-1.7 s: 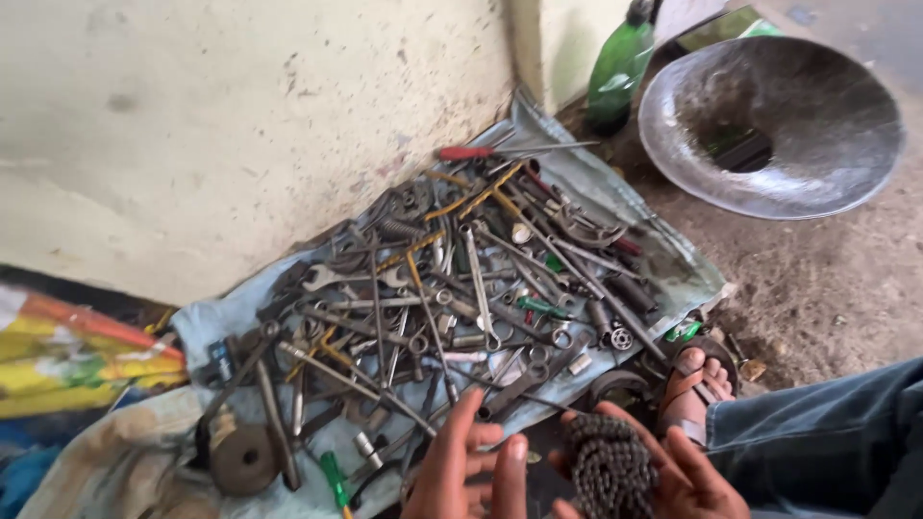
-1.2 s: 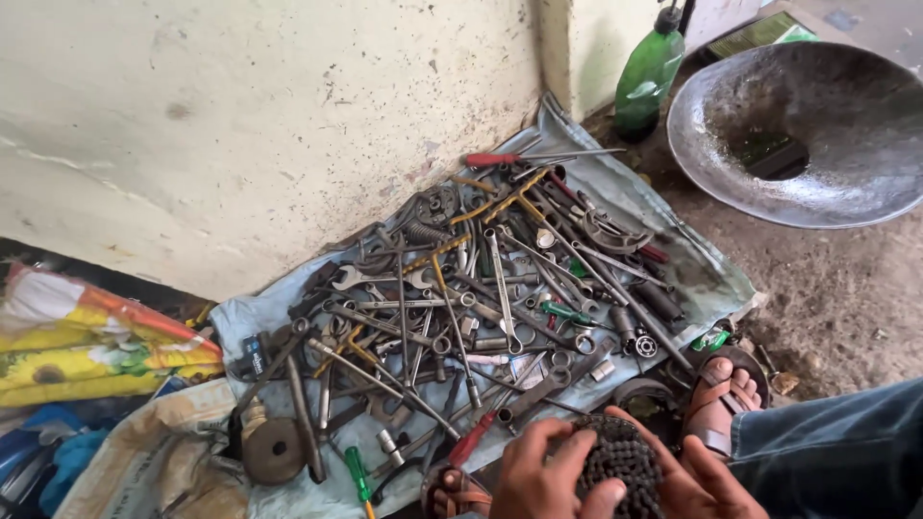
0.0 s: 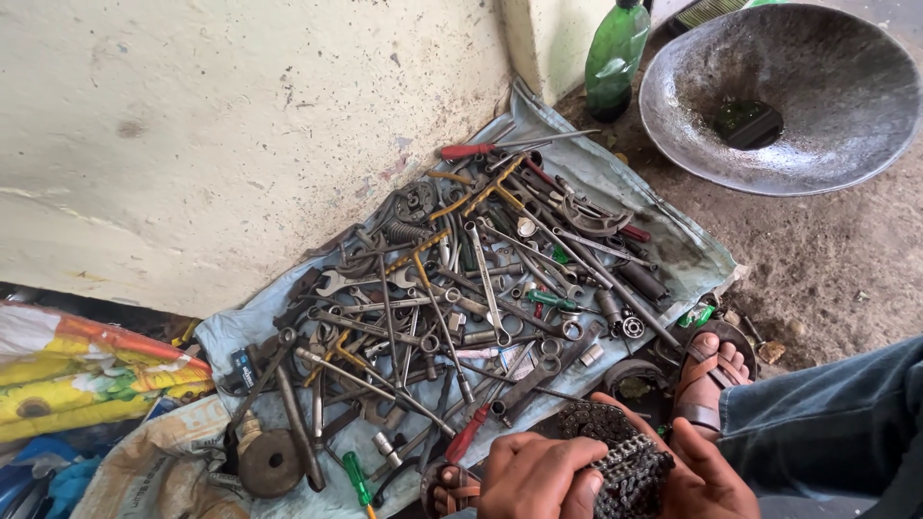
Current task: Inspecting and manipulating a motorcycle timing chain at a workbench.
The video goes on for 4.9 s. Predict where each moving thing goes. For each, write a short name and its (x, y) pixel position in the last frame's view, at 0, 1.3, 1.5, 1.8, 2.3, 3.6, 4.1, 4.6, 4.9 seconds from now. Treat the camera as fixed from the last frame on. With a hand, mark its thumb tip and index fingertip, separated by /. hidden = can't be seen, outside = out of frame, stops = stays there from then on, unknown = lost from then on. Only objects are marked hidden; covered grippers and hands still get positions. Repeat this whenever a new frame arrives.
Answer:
silver-grey timing chain: (629, 473) hidden hidden (427, 438) (431, 418) (428, 414) (435, 423) (468, 417) (480, 428)
dark timing chain: (597, 430) (587, 422) (587, 419) (597, 433) (605, 448) (590, 446) (613, 453) (636, 461) (649, 465)
right hand: (678, 428)/(595, 408) (668, 391)/(583, 387) (658, 390)/(581, 384) (640, 420)/(589, 390) (633, 466)/(598, 409) (626, 469)/(606, 428) (617, 483)/(604, 459) (631, 479)/(613, 450) (619, 473)/(620, 447)

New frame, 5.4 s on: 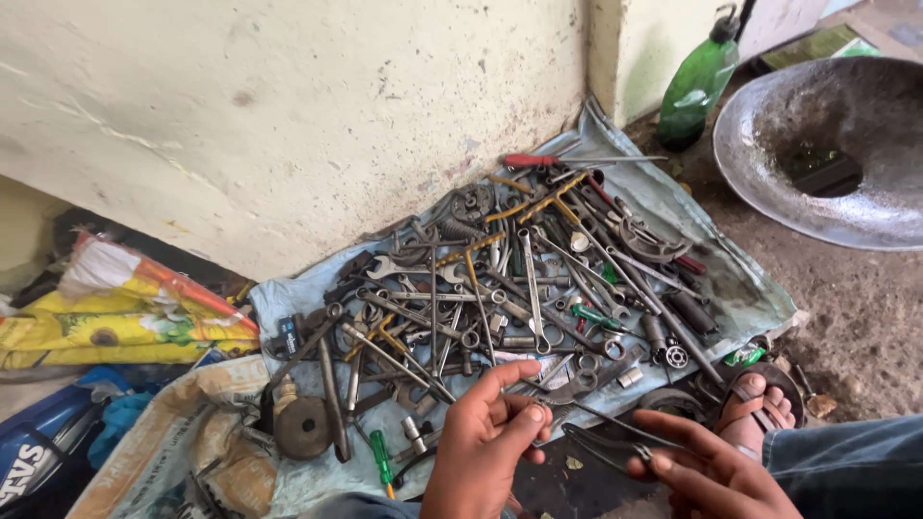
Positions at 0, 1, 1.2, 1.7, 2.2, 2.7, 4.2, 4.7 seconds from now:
silver-grey timing chain: (588, 421) (566, 314) (577, 321) (583, 303) (593, 304) (584, 307) (593, 304) (645, 317)
dark timing chain: (623, 454) (648, 305) (642, 308) (638, 322) (640, 329) (634, 322) (644, 320) (687, 311)
left hand: (537, 407)/(536, 369) (517, 280)/(517, 247) (514, 275)/(522, 249) (525, 297)/(505, 222) (527, 303)/(508, 220) (517, 306)/(493, 226) (505, 299)/(507, 229) (563, 330)/(548, 254)
right hand: (663, 457)/(650, 426) (744, 240)/(665, 241) (754, 220)/(662, 231) (758, 211)/(657, 217) (771, 218)/(688, 210) (772, 222)/(677, 210) (786, 213)/(665, 226) (769, 251)/(696, 240)

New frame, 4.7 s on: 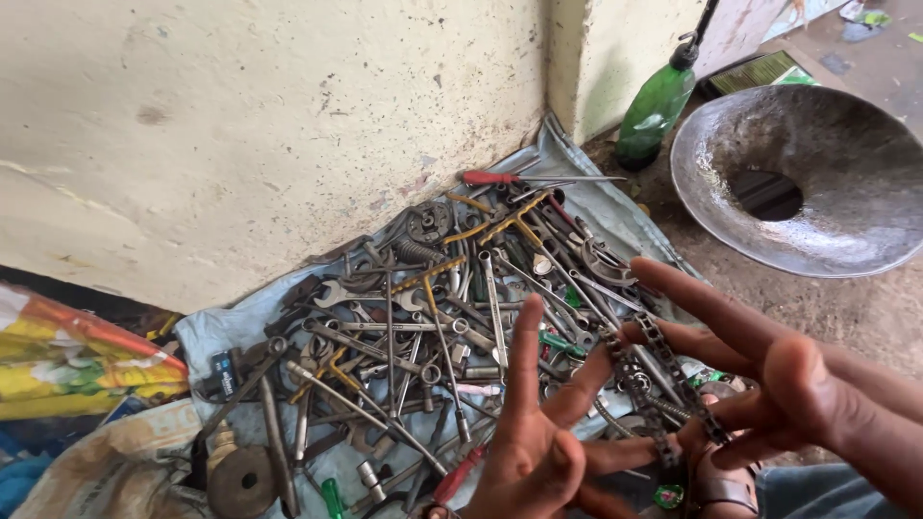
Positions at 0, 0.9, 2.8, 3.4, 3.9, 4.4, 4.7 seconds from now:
silver-grey timing chain: (643, 399) (652, 396) (652, 402) (649, 398) (637, 383) (601, 376) (583, 371)
dark timing chain: (681, 378) (694, 372) (671, 397) (665, 395) (651, 379) (615, 372) (598, 368)
left hand: (555, 427)/(527, 308) (567, 424)/(550, 310) (533, 415)/(556, 304) (529, 408)/(540, 309) (503, 403)/(519, 297) (467, 398)/(474, 284) (449, 411)/(451, 284)
right hand: (783, 333)/(682, 290) (754, 398)/(675, 279) unknown

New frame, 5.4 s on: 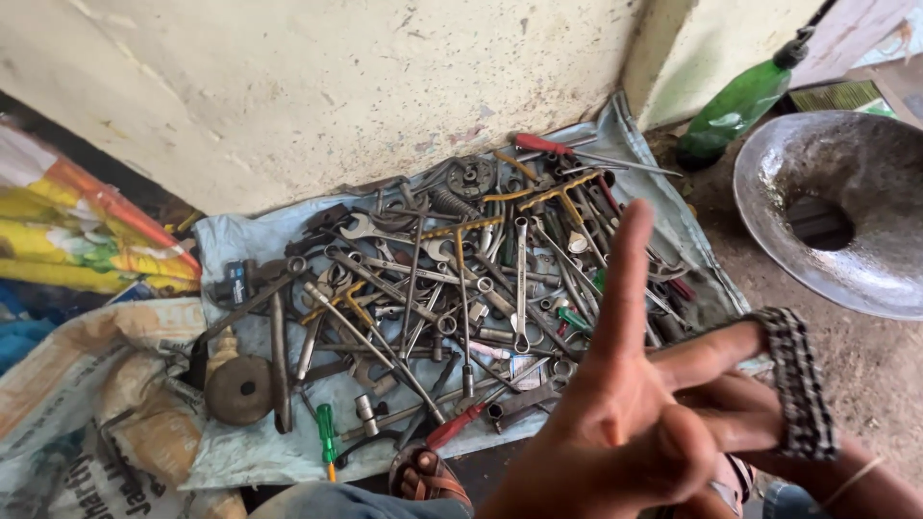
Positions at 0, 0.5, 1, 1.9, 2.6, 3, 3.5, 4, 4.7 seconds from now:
silver-grey timing chain: (786, 383) (825, 367) (624, 338) (603, 346) (617, 347) (614, 349) (619, 352) (624, 359) (620, 410)
dark timing chain: (809, 382) (851, 364) (637, 341) (606, 351) (618, 351) (615, 354) (620, 357) (625, 364) (622, 424)
left hand: (658, 425)/(599, 254) (627, 418)/(573, 248) (472, 294)/(476, 185) (472, 347)/(454, 302) (464, 354)/(467, 331) (465, 357)/(469, 336) (471, 356)/(472, 330) (479, 353)/(477, 328) (511, 367)/(505, 342)
right hand: (854, 384)/(830, 372) (754, 397)/(734, 389) (659, 382)/(638, 377) (764, 322)/(728, 315) (776, 322)/(754, 316) (775, 323)/(751, 318) (783, 324)/(758, 321) (785, 329)/(759, 325) (764, 348)/(744, 332)

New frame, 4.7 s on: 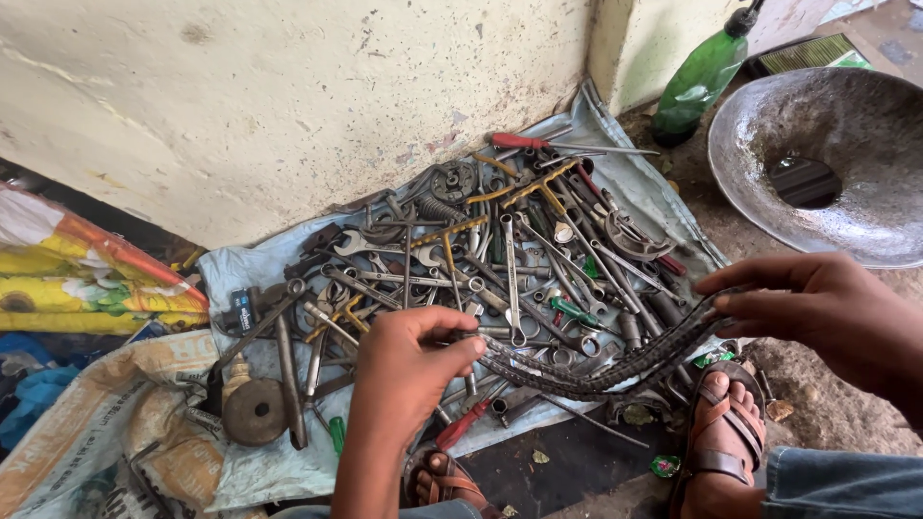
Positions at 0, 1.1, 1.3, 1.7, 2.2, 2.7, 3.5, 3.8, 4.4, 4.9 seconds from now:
silver-grey timing chain: (591, 378) (594, 344) (597, 340) (607, 334) (606, 339) (625, 343) (615, 346) (682, 315) (659, 300) (632, 311)
dark timing chain: (594, 391) (606, 351) (610, 347) (621, 338) (619, 342) (637, 348) (621, 353) (688, 326) (661, 308) (633, 318)
left hand: (479, 346)/(474, 325) (588, 361)/(587, 323) (598, 359)/(596, 318) (605, 353)/(608, 298) (612, 360)/(617, 292) (618, 356)/(627, 267) (586, 346)/(583, 294) (652, 386)/(652, 312) (595, 331)/(595, 310) (561, 327)/(568, 330)
right hand: (726, 304)/(710, 292) (648, 357)/(624, 331) (645, 361)/(618, 332) (636, 351)/(626, 317) (630, 360)/(624, 324) (626, 372)/(606, 326) (649, 363)/(630, 328) (743, 309)/(719, 278) (756, 251)/(736, 242) (712, 289)/(691, 287)

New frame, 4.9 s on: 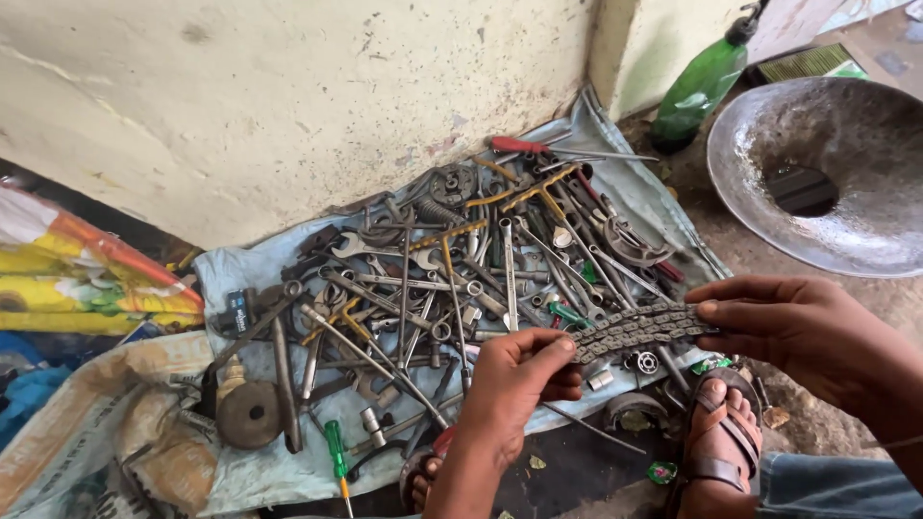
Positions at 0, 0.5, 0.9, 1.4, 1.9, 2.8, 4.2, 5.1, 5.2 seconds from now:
silver-grey timing chain: (637, 327) (630, 333) (636, 342) (636, 333) (642, 327) (599, 355) (581, 335) (614, 320) (619, 318)
dark timing chain: (639, 334) (631, 342) (637, 348) (637, 346) (644, 334) (602, 370) (579, 328) (616, 325) (620, 324)
left hand: (567, 345)/(574, 347) (560, 348)/(562, 321) (552, 341)/(562, 344) (552, 346)/(560, 363) (553, 343)/(562, 351) (584, 366)/(590, 380) (621, 375)/(606, 388) (581, 385)/(585, 379) (556, 363)/(579, 368)
right hand: (718, 306)/(696, 303) (726, 307)/(703, 298) (715, 308)/(699, 309) (714, 308)/(698, 311) (729, 307)/(714, 303) (644, 353)/(640, 357) (620, 338)/(612, 325) (657, 334)/(650, 306) (663, 332)/(654, 304)

